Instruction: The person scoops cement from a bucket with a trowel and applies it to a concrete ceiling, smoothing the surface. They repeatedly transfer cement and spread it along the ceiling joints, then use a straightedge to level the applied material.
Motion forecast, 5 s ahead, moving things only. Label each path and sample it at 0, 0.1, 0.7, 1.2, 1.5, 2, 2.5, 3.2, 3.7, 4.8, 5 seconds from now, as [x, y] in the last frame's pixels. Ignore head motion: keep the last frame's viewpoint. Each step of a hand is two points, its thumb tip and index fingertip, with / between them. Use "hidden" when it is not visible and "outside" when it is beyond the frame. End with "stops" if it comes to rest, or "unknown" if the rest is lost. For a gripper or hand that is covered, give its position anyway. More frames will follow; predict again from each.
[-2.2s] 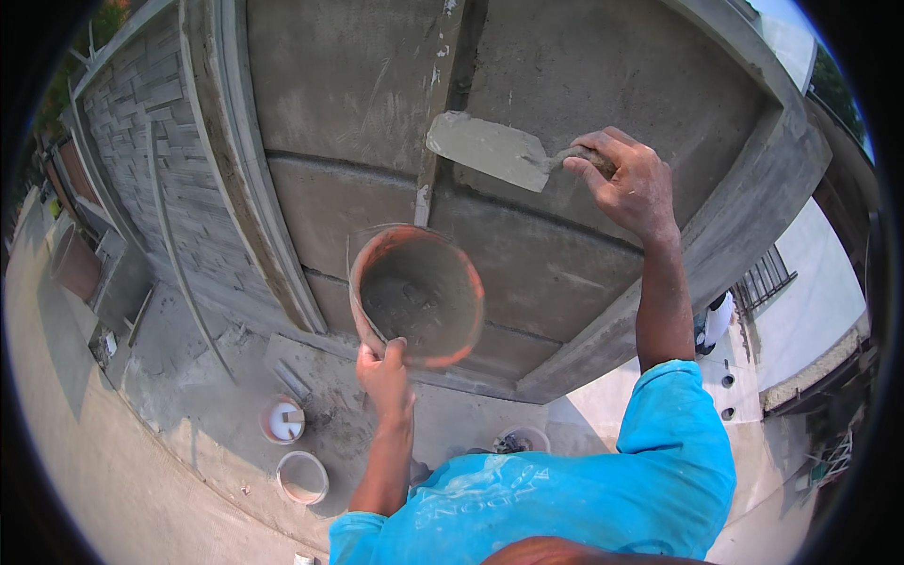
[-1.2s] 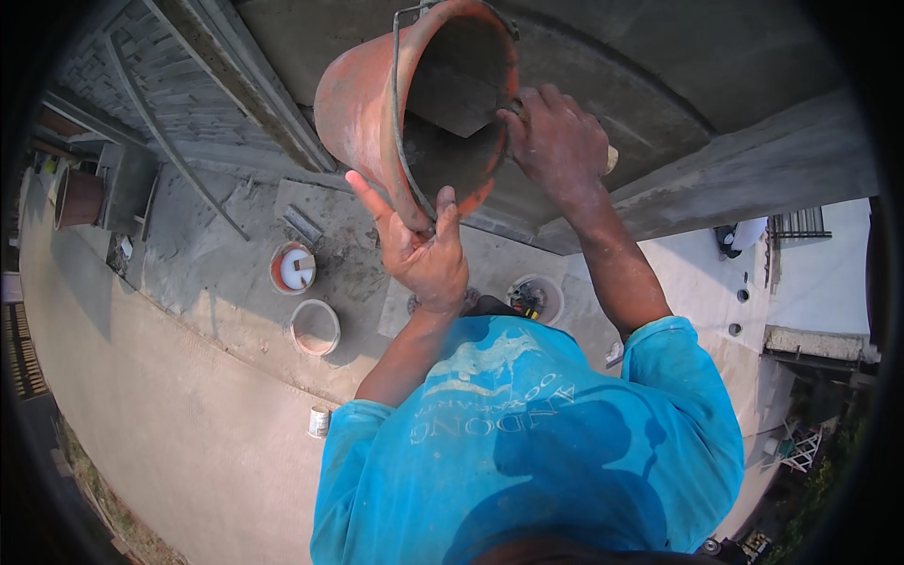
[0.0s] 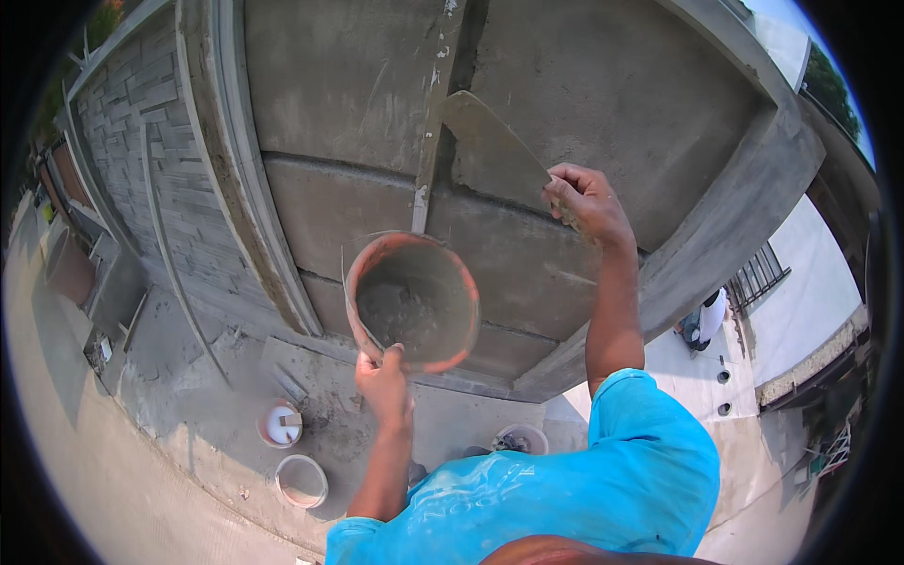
orange cement bucket: [412, 302] [413, 302] [382, 418] [356, 395] [349, 386] stops
wooden-handled trowel: [516, 155] [457, 292] [403, 430] [374, 399] [359, 394] stops
flat rectangular straightedge board: [292, 420] [292, 420] [292, 420] [292, 420] [292, 420] [292, 420] [292, 420] [287, 411] [293, 431] [397, 402] [435, 380]
left hand: [395, 350]/[387, 339] [393, 347]/[386, 342] [368, 449]/[365, 450] [356, 419]/[351, 422] [349, 409]/[344, 412] [283, 438]/[289, 445] [294, 441]/[300, 439] [293, 411]/[293, 416] [295, 439]/[297, 440] [406, 407]/[413, 408] [414, 377]/[415, 380]
right hand: [543, 178]/[538, 181] [501, 286]/[504, 274] [513, 404]/[514, 395] [495, 504]/[500, 504] [478, 497]/[488, 507] [487, 489]/[500, 494] [473, 484]/[482, 480] [471, 484]/[480, 482] [470, 484]/[479, 483] [424, 406]/[428, 405] [463, 385]/[466, 383]

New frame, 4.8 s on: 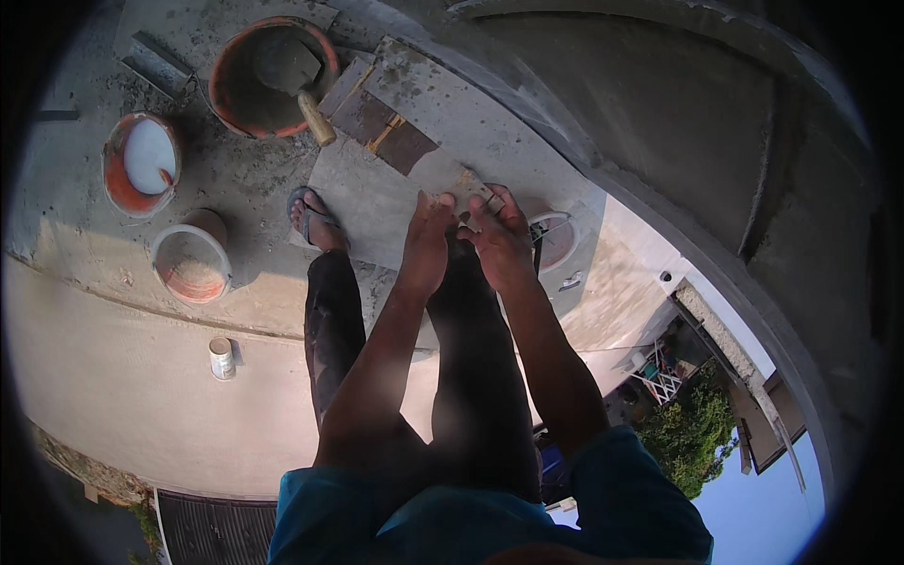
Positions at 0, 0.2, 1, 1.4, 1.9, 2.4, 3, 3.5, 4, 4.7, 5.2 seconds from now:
flat rectangular straightedge board: [403, 144] [505, 113] [507, 63] [504, 61] [512, 60] [528, 61] [550, 62] [562, 66] [588, 74] [627, 86] [633, 87]
left hand: [436, 187]/[442, 175] [469, 94]/[459, 91] [461, 37]/[459, 44] [462, 33]/[455, 37] [467, 29]/[467, 38] [482, 28]/[480, 34] [505, 31]/[501, 34] [539, 43]/[524, 35] [579, 61]/[560, 51] [617, 73]/[606, 61] [623, 76]/[614, 67]
right hand: [478, 200]/[480, 183] [557, 161]/[557, 150] [543, 100]/[546, 95] [540, 96]/[547, 94] [550, 98]/[553, 92] [564, 105]/[565, 98] [587, 114]/[589, 108] [597, 117]/[597, 111] [617, 129]/[619, 121] [654, 147]/[650, 138] [659, 153]/[656, 143]

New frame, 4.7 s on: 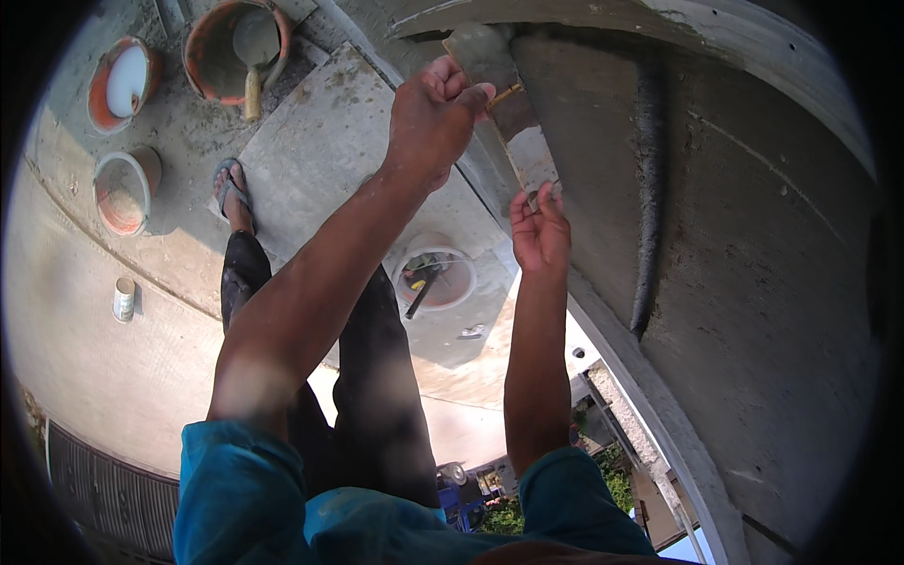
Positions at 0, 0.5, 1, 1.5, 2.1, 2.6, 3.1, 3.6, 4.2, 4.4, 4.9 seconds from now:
flat rectangular straightedge board: [510, 109] [514, 109] [514, 108] [532, 117] [570, 132] [576, 134] [582, 134] [581, 137] [591, 142] [600, 150] [605, 199]
left hand: [492, 89]/[487, 78] [495, 92]/[491, 83] [496, 92]/[487, 91] [513, 99]/[506, 89] [551, 116]/[543, 93] [552, 117]/[540, 93] [559, 117]/[548, 83] [558, 114]/[545, 77] [571, 121]/[561, 86] [581, 128]/[568, 91] [568, 206]/[562, 154]
right hand: [547, 187]/[550, 181] [550, 193]/[556, 186] [549, 189]/[552, 185] [562, 202]/[569, 194] [592, 223]/[588, 213] [593, 229]/[593, 219] [601, 234]/[600, 225] [607, 237]/[603, 222] [615, 241]/[606, 222] [619, 247]/[610, 227] [618, 276]/[613, 252]

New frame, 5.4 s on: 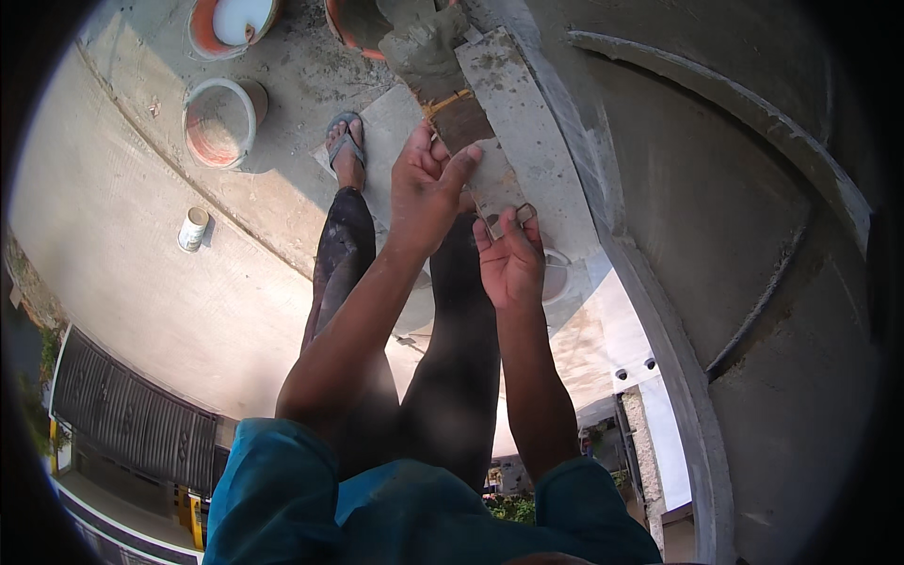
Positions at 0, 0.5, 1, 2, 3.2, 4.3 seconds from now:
wooden-handled trowel: [424, 27] [401, 24] [390, 46] [410, 33] [394, 35] [396, 40]
flat rectangular straightedge board: [460, 124] [332, 56] [344, 37] [336, 48] [371, 38] [328, 18]
left hand: [476, 144]/[460, 111] [331, 49]/[329, 34] [348, 24]/[348, 25] [335, 39]/[339, 24] [349, 66]/[354, 41] [301, 45]/[312, 20]
right hand: [518, 214]/[515, 195] [382, 48]/[414, 40] [382, 85]/[408, 74] [401, 55]/[406, 65] [369, 83]/[398, 70] [393, 93]/[420, 95]

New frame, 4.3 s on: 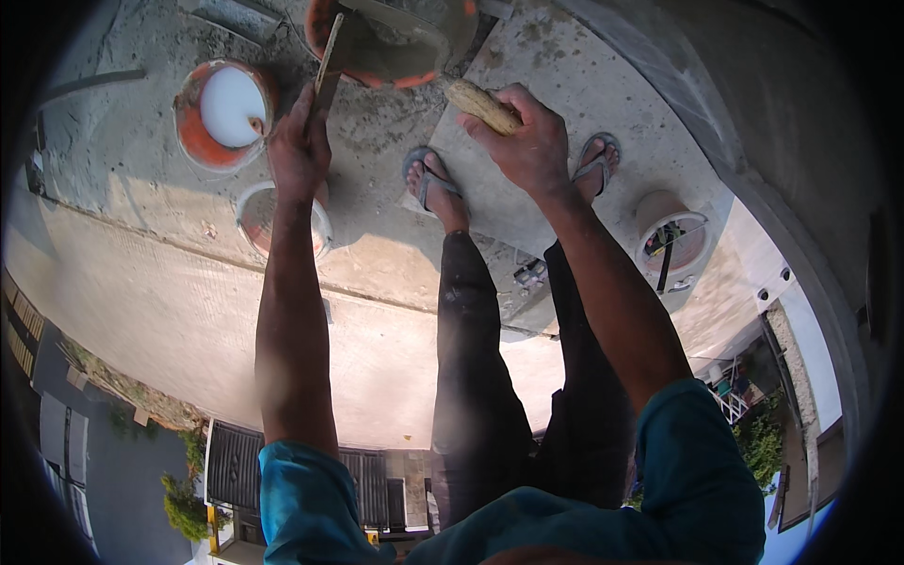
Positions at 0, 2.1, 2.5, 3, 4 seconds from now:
wooden-handled trowel: [431, 59] [490, 44] stops
flat rectangular straightedge board: [329, 71] [654, 47] [643, 33] [669, 33] [712, 44]
left hand: [319, 114]/[312, 82] [626, 20]/[604, 13] [613, 5]/[594, 3] outside/[629, 1] [681, 2]/[679, 12]
right hand: [463, 120]/[493, 108] [688, 95]/[691, 83] [681, 83]/[686, 72] [705, 83]/[708, 75] [744, 103]/[742, 92]

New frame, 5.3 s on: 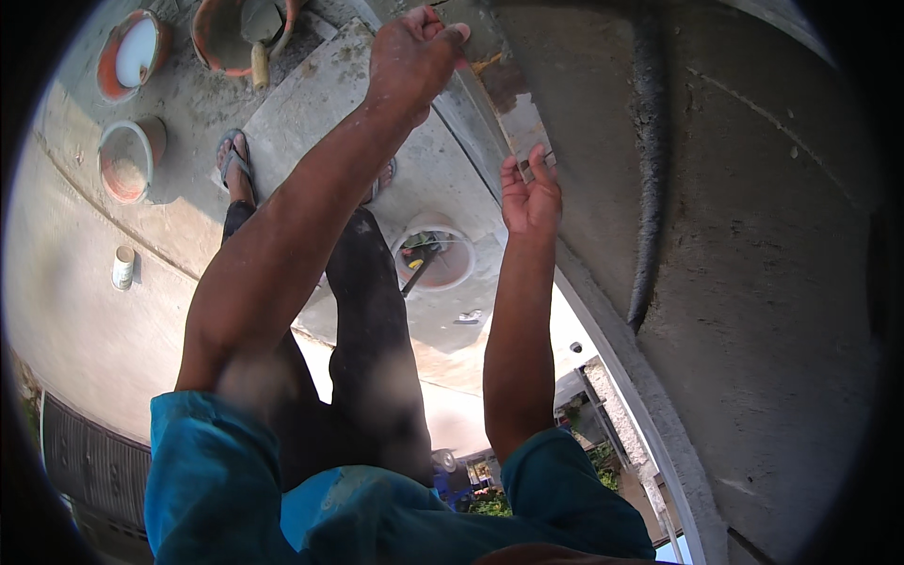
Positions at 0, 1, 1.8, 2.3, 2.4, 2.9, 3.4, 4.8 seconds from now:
flat rectangular straightedge board: [501, 82] [508, 79] [532, 86] [541, 92] [545, 94] [561, 102] [581, 114] [523, 176]
left hand: [464, 30]/[456, 29] [470, 25]/[461, 35] [494, 24]/[472, 39] [502, 26]/[481, 41] [508, 25]/[491, 36] [529, 28]/[507, 38] [550, 28]/[528, 30] [490, 160]/[473, 122]
right hand: [535, 149]/[548, 147] [544, 146]/[546, 142] [567, 161]/[562, 156] [577, 171]/[573, 168] [579, 173]/[574, 172] [597, 187]/[590, 182] [611, 199]/[600, 190] [570, 250]/[577, 224]

